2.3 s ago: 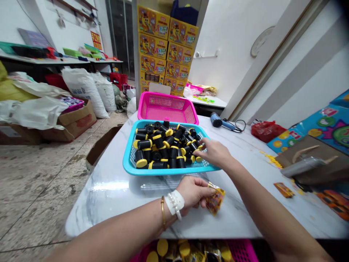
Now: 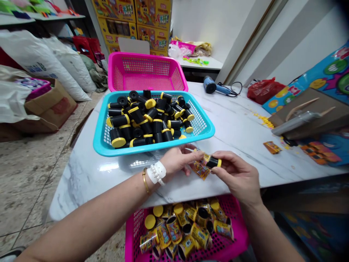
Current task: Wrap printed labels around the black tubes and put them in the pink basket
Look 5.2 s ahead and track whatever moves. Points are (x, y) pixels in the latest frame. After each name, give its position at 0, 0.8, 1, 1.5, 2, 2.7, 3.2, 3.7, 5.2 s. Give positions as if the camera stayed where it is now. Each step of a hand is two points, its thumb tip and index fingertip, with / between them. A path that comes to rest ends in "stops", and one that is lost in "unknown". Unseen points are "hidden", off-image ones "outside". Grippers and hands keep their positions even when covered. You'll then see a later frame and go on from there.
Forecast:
black tube with yellow cap: (213, 162) (204, 162) (202, 164) (206, 171) (203, 168) (205, 170) (205, 165) (197, 160) (203, 165)
yellow printed label sleeve: (204, 159) (201, 160) (199, 163) (204, 171) (202, 167) (203, 169) (203, 163) (196, 160) (202, 164)
left hand: (207, 154)/(200, 155) (211, 166)/(207, 160) (211, 170)/(210, 161) (211, 158)/(203, 171) (209, 155)/(205, 169) (212, 161)/(207, 169) (211, 172)/(213, 165) (210, 168)/(208, 159) (212, 163)/(205, 162)
right hand: (211, 167)/(213, 157) (209, 171)/(211, 157) (209, 173)/(209, 164) (209, 175)/(208, 164) (209, 172)/(211, 168) (208, 177)/(213, 165) (213, 167)/(211, 166) (208, 161)/(207, 162) (210, 163)/(207, 163)

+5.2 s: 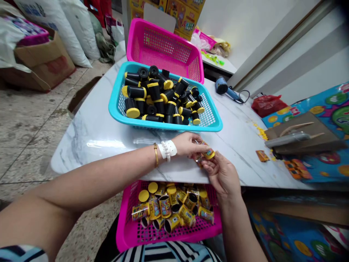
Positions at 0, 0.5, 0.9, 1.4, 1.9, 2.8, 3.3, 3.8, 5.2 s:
black tube with yellow cap: (208, 153) (208, 161) (206, 184) (180, 203) stops
yellow printed label sleeve: (207, 152) (208, 161) (205, 183) (180, 203) stops
yellow printed label sleeve: hidden hidden (202, 153) (203, 154) (211, 153) (223, 141) (218, 134) (215, 121) (222, 133)
left hand: (217, 152)/(208, 151) (220, 153)/(201, 162) (223, 168)/(201, 172) (203, 149)/(195, 154) (212, 153)/(206, 157) (217, 138)/(210, 135) (215, 137)/(209, 137) (210, 122)/(204, 122) (220, 125)/(206, 130)
right hand: (214, 152)/(209, 153) (212, 163)/(213, 158) (209, 194)/(207, 191) (207, 160)/(204, 156) (213, 158)/(215, 149) (225, 145)/(218, 156) (216, 140)/(212, 147) (219, 126)/(215, 138) (162, 111)/(169, 106)

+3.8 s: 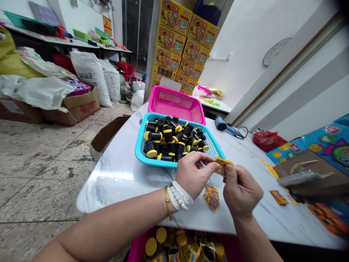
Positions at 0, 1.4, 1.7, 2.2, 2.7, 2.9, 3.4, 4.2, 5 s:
yellow printed label sleeve: (223, 165) (230, 177) (232, 186) (226, 198) (221, 183) (221, 178) (223, 183) (228, 182) (226, 191)
black tube with yellow cap: hidden hidden hidden (183, 142) (236, 190) (233, 186) (231, 188) (237, 190) (225, 192)
left hand: (219, 165)/(214, 164) (228, 169)/(216, 171) (231, 181)/(220, 181) (221, 193)/(216, 196) (216, 178)/(217, 181) (214, 174)/(215, 178) (218, 177)/(216, 180) (224, 176)/(216, 179) (232, 190)/(223, 196)
right hand: (227, 168)/(225, 179) (175, 150)/(181, 145) (179, 150)/(185, 143) (182, 147)/(184, 142) (240, 193)/(233, 186) (235, 187)/(231, 184) (228, 188)/(228, 185) (227, 192)/(232, 185) (224, 199)/(229, 190)

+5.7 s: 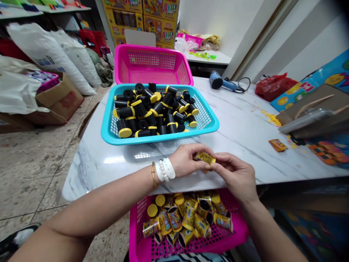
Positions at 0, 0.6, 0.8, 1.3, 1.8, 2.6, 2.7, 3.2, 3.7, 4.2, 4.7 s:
yellow printed label sleeve: (204, 157) (204, 159) (204, 162) (213, 160) (211, 165) (211, 170) (211, 172) (218, 172) (218, 169) (219, 173) (214, 183)
black tube with yellow cap: (206, 158) (206, 158) (206, 162) (215, 161) (213, 166) (213, 171) (213, 173) (220, 174) (220, 170) (221, 174) (215, 183)
left hand: (218, 169)/(215, 157) (217, 154)/(206, 159) (217, 149)/(205, 157) (219, 155)/(209, 163) (219, 153)/(207, 167) (221, 160)/(211, 171) (222, 162)/(210, 172) (225, 168)/(213, 167) (222, 175)/(220, 170) (222, 186)/(218, 175) (221, 185)/(210, 177)
right hand: (212, 163)/(214, 157) (212, 160)/(209, 154) (214, 162)/(207, 154) (220, 162)/(219, 158) (216, 170)/(218, 167) (215, 178)/(217, 172) (213, 180)/(217, 178) (223, 178)/(226, 164) (219, 179)/(225, 167) (221, 184)/(225, 177) (219, 192)/(222, 181)

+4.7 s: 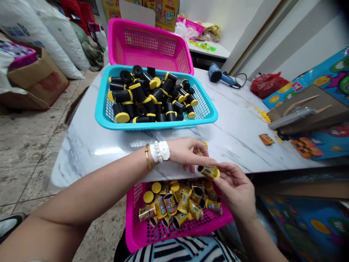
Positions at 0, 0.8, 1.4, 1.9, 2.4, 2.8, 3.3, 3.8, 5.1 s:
yellow printed label sleeve: (208, 172) (203, 204) stops
black tube with yellow cap: (209, 172) (203, 204) stops
yellow printed label sleeve: hidden (198, 153) (204, 146) (214, 144) (218, 139) (219, 141) (217, 138) (206, 144) (202, 137)
left hand: (219, 170)/(207, 164) (206, 141)/(198, 147) (211, 149)/(197, 152) (208, 140)/(201, 146) (214, 137)/(211, 139) (216, 141)/(209, 142) (213, 136)/(209, 137) (209, 143)/(207, 144) (201, 132)/(199, 136)
right hand: (214, 178)/(218, 168) (204, 192)/(202, 186) (207, 156)/(204, 156) (218, 139)/(213, 149) (223, 137)/(216, 150) (220, 140)/(215, 154) (220, 138)/(215, 153) (207, 103)/(204, 114) (222, 144)/(218, 131)

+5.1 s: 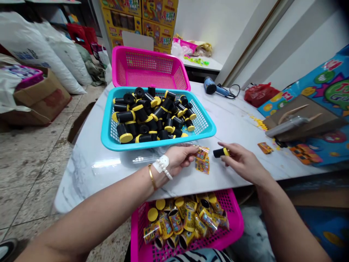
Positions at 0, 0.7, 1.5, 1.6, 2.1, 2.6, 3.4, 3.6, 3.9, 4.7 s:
yellow printed label sleeve: (202, 153) (205, 154) (203, 159) (204, 160) (205, 161) (203, 163) (203, 166) (205, 170) (206, 167) (206, 162)
black tube with yellow cap: (221, 152) (218, 157) (207, 161) (207, 161) (207, 161) (205, 163) (204, 167) (206, 171) (208, 168) (208, 164)
left hand: (201, 147)/(200, 151) (201, 146)/(202, 151) (218, 158)/(211, 161) (215, 154)/(208, 160) (215, 153)/(206, 160) (215, 152)/(201, 163) (213, 151)/(205, 165) (216, 155)/(204, 168) (215, 154)/(202, 167) (216, 157)/(206, 160)
right hand: (222, 157)/(217, 144) (216, 159)/(221, 153) (212, 169)/(213, 157) (212, 169)/(215, 157) (209, 168)/(212, 160) (208, 168)/(210, 155) (208, 174)/(208, 170) (209, 177)/(210, 177) (211, 171)/(213, 166) (207, 172)/(213, 162)

